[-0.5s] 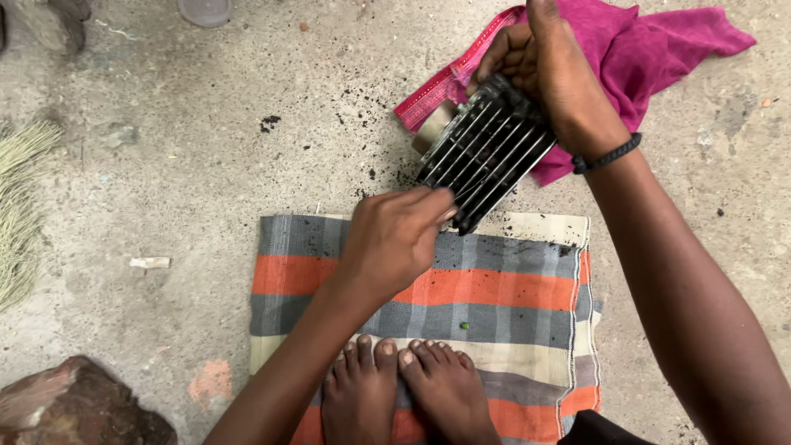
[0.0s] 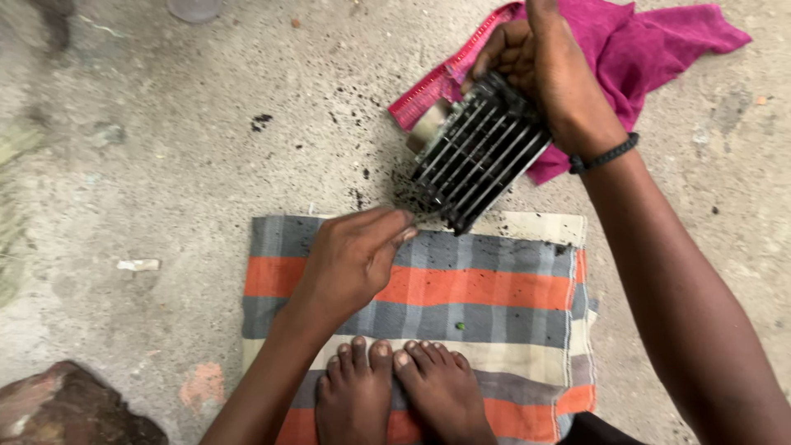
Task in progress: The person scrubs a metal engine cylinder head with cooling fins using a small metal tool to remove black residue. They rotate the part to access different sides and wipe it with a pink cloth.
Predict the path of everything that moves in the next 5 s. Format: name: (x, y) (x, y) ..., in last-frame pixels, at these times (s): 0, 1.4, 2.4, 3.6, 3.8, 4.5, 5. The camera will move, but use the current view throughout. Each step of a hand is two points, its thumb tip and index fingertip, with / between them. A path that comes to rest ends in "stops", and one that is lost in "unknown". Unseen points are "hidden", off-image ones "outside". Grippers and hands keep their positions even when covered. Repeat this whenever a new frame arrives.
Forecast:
finned metal engine cylinder: (478, 153) (480, 153) (475, 151) (473, 150) (473, 147) (477, 129) (475, 125)
thin metal scraping tool: (425, 219) (462, 185) (459, 183) (446, 212) (430, 203) hidden hidden
left hand: (407, 234)/(415, 227) (420, 201)/(437, 196) (434, 199)/(429, 204) (438, 250)/(435, 251) (437, 243)/(437, 233) (411, 163)/(409, 164) (417, 163)/(414, 172)
right hand: outside/(486, 72) outside/(486, 73) outside/(485, 67) outside/(474, 59) outside/(476, 59) outside/(514, 35) outside/(499, 44)

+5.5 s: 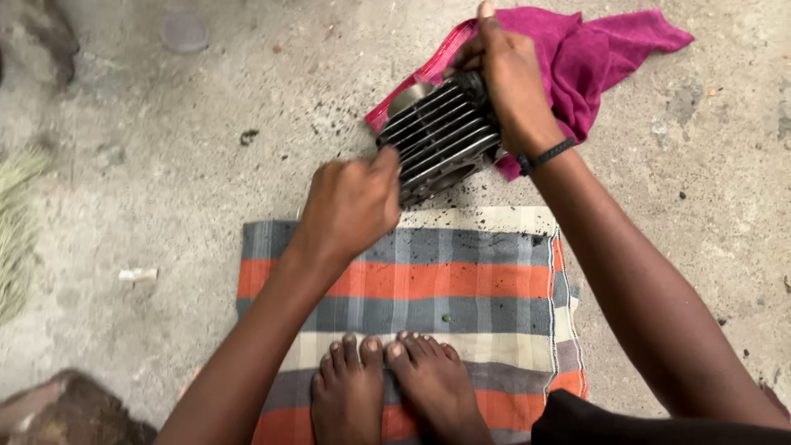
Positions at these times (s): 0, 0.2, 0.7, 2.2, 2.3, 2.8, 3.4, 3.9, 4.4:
thin metal scraping tool: hidden (376, 167) (364, 173) (355, 189) (356, 189) (373, 182) (334, 221) (377, 184) (373, 182)
left hand: (388, 170)/(386, 173) (376, 174)/(373, 173) (368, 181)/(357, 185) (354, 192)/(342, 205) (356, 194)/(345, 207) (368, 189)/(356, 208) (348, 199)/(335, 220) (370, 203)/(362, 215) (363, 208)/(355, 220)
right hand: (491, 11)/(459, 61) (488, 13)/(459, 62) (447, 52)/(446, 73) (436, 62)/(436, 84) (433, 59)/(437, 83) (432, 61)/(442, 93) (449, 59)/(446, 91) (444, 57)/(444, 93) (455, 50)/(448, 90)

